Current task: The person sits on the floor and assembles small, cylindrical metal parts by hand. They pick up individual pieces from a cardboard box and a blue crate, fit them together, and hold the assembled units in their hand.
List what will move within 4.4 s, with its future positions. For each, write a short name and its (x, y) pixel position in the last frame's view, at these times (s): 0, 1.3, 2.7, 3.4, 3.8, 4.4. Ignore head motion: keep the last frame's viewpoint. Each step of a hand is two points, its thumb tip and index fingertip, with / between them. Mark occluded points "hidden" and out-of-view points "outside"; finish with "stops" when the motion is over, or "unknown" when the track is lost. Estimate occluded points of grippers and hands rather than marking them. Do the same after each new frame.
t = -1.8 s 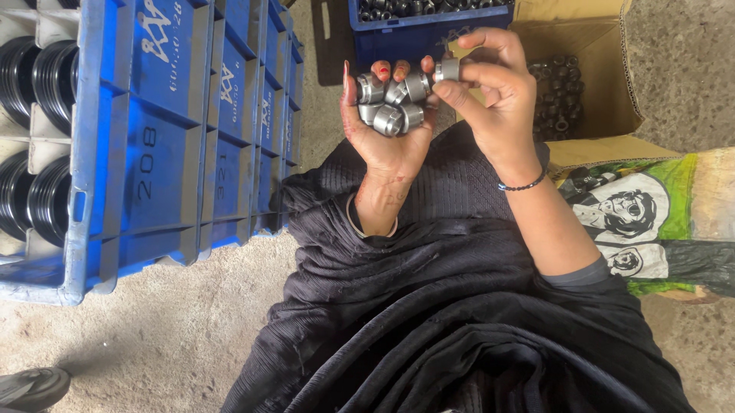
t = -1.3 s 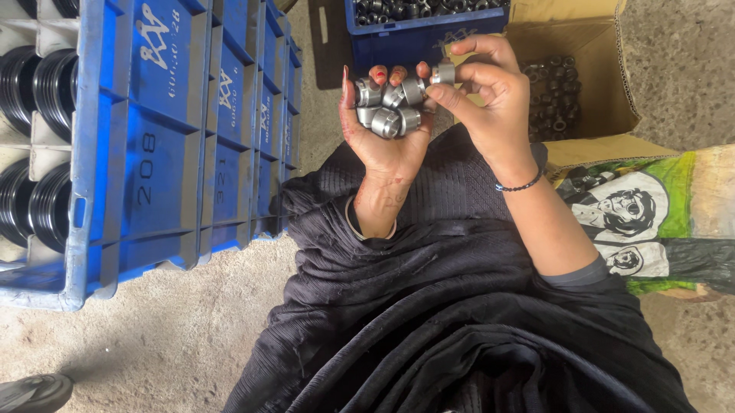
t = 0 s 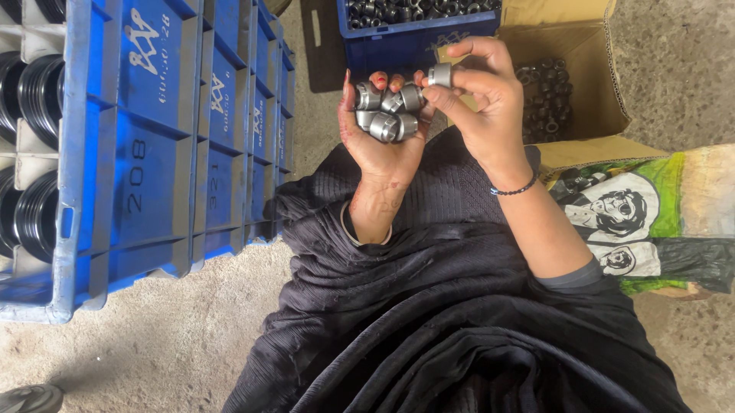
cylindrical steel bushing: (440, 77) (447, 74) (461, 102) (481, 90) (476, 96) (466, 99)
cylindrical steel bushing: hidden (417, 101) (417, 99) (446, 68) (443, 82) (439, 87)
left hand: (343, 86)/(376, 91) (353, 85)/(386, 93) (349, 87)/(384, 83) (361, 87)/(390, 96) (356, 83)/(389, 90) (347, 80)/(383, 87)
right hand: (429, 93)/(432, 79) (436, 86)/(436, 79) (428, 102)/(427, 102) (434, 89)/(443, 75) (427, 97)/(439, 86) (420, 108)/(427, 92)

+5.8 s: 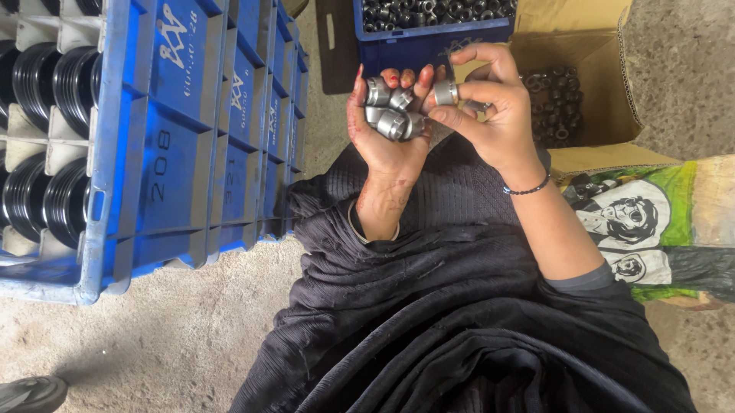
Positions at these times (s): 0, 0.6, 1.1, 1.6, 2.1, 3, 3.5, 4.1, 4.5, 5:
handful of cylindrical metal parts: (392, 110) (391, 109) (378, 109) (390, 107) (416, 116) (425, 113) (427, 114) (426, 114) (425, 113) (431, 117)
cylindrical steel bushing: (475, 104) (486, 104) (481, 123) (461, 142) (489, 107) (494, 107) (497, 107) (500, 105) (499, 105) (519, 108)
cylindrical steel bushing: (446, 93) (456, 90) (463, 115) hidden hidden hidden hidden hidden hidden hidden
cylindrical steel bushing: hidden hidden (403, 118) (417, 118) (448, 87) (460, 84) (467, 82) (469, 83) (472, 81) (527, 55)
left hand: (357, 84)/(391, 90) (352, 81)/(386, 87) (338, 84)/(367, 85) (351, 86)/(388, 82) (386, 83)/(421, 86) (409, 78)/(442, 72) (413, 80)/(447, 76) (419, 78)/(455, 69) (416, 75)/(452, 72) (431, 78)/(454, 57)
right hand: (428, 116)/(439, 100) (443, 104)/(450, 94) (463, 89)/(461, 102) (433, 117)/(426, 122) (437, 109)/(447, 94) (446, 107)/(453, 89) (445, 106)/(453, 84) (453, 102)/(455, 89) (456, 101)/(459, 84) (566, 38)/(539, 26)

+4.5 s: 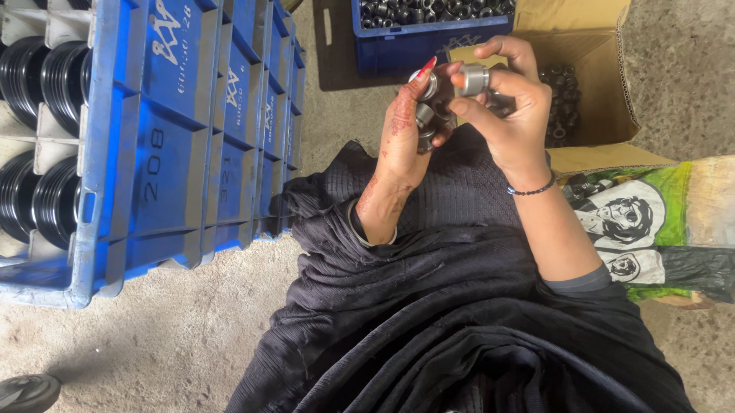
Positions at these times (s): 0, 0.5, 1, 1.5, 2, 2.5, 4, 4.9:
handful of cylindrical metal parts: (426, 111) (432, 115) (437, 130) (434, 135) stops
cylindrical steel bushing: (501, 103) (521, 107) hidden hidden hidden hidden hidden hidden
cylindrical steel bushing: (473, 79) (529, 53) hidden hidden hidden hidden hidden hidden
cylindrical steel bushing: hidden (432, 85) (454, 78) (457, 85) (451, 85) (457, 83) (446, 88) (451, 85)
left hand: (416, 73)/(453, 69) (432, 76)/(456, 54) (442, 84)/(456, 62) (440, 84)/(455, 60) (433, 86)/(446, 73) (436, 85)/(449, 73) (423, 86)/(441, 82) (428, 88)/(440, 75)
right hand: (458, 99)/(460, 82) (569, 36)/(542, 24) (468, 92)/(472, 74) (467, 88)/(469, 89) (448, 108)/(453, 93) (451, 103)/(455, 89) (444, 106)/(450, 93) (445, 106)/(453, 94)

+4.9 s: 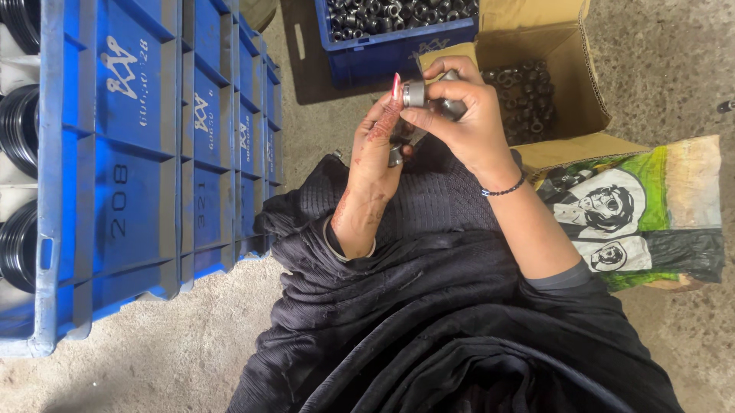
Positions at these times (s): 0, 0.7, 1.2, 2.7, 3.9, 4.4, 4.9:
handful of cylindrical metal parts: (401, 142) (395, 141) (391, 128) (397, 147) (393, 149) stops
cylindrical steel bushing: (413, 94) (431, 96) (455, 71) hidden hidden hidden hidden
cylindrical steel bushing: hidden hidden (388, 107) (411, 98) (410, 94) (411, 103) (407, 98)
handful of steel bushings: (452, 100) (447, 118) (468, 103) (452, 107) (442, 107) (441, 115) (446, 112)
left hand: (393, 99)/(404, 85) (390, 100)/(401, 87) (365, 96)/(392, 99) (386, 96)/(407, 95) (390, 100)/(403, 97) (388, 105)/(399, 97) (385, 105)/(405, 103)
right hand: (409, 116)/(415, 104) (426, 101)/(425, 102) (527, 46)/(489, 84) (409, 116)/(417, 103) (409, 111)/(415, 106) (410, 110)/(415, 108) (403, 122)/(409, 104)

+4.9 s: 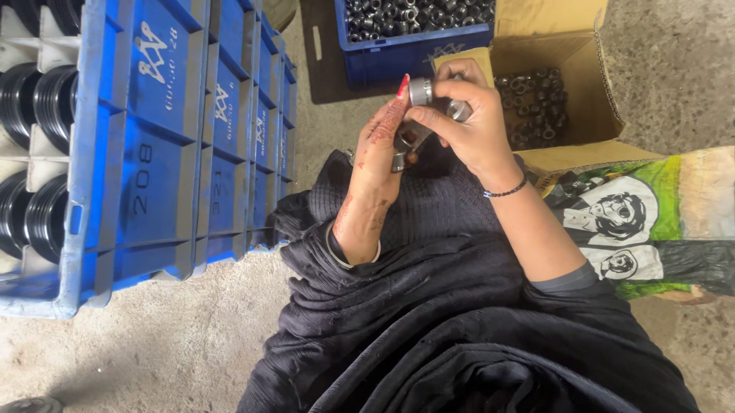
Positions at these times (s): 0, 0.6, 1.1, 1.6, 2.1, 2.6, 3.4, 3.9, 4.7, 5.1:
handful of cylindrical metal parts: (404, 147) (403, 154) (400, 157) (391, 162) (385, 135) (384, 135) (395, 108) (418, 146) hidden hidden
cylindrical steel bushing: (420, 92) (435, 102) (434, 107) (427, 111) (466, 87) (479, 42) hidden hidden hidden hidden
handful of steel bushings: (458, 106) (465, 109) (464, 110) (451, 124) (467, 118) (474, 79) (403, 0) hidden hidden hidden
cylindrical steel bushing: hidden hidden hidden hidden hidden hidden hidden (438, 108) (451, 105) (454, 107)
left hand: (398, 98)/(417, 97) (411, 102)/(423, 85) (411, 109)/(416, 87) (404, 120)/(407, 95) (375, 104)/(380, 85) (362, 102)/(378, 100) (380, 83)/(391, 73) (427, 115)/(426, 91) (429, 108)/(441, 91) (435, 111)/(444, 89)
right hand: (416, 115)/(422, 97) (423, 121)/(431, 105) (421, 126)/(426, 111) (428, 130)/(415, 115) (493, 59)/(471, 100) (499, 27)/(477, 46) outside (431, 132)/(440, 106) (439, 128)/(448, 112) (440, 132)/(450, 115)

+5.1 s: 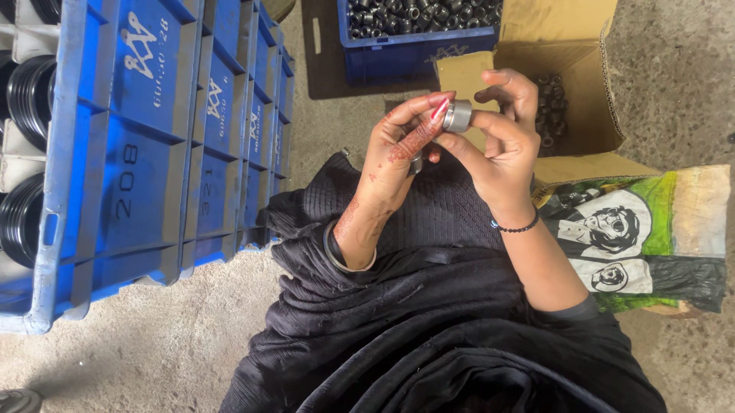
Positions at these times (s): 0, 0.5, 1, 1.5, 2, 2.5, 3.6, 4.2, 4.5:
cylindrical steel bushing: (457, 116) (457, 121) (456, 123) (446, 126) (451, 126) (457, 151) (485, 139) stops
cylindrical steel bushing: (416, 164) (415, 163) (418, 163) (411, 166) (405, 159) (400, 153) (442, 119) (450, 119) (449, 120)
left hand: (437, 118)/(448, 96) (438, 118)/(449, 98) (437, 121)/(448, 102) (425, 108)/(439, 124) (442, 128)/(444, 109) (381, 94)/(414, 91) (421, 112)/(438, 100) (427, 116)/(443, 108) (428, 116)/(442, 112)
right hand: (441, 141)/(452, 124) (442, 145)/(451, 124) (437, 144)/(447, 125) (433, 153)/(447, 134) (438, 149)/(458, 139) (459, 120)/(461, 115) (435, 140)/(450, 126) stops

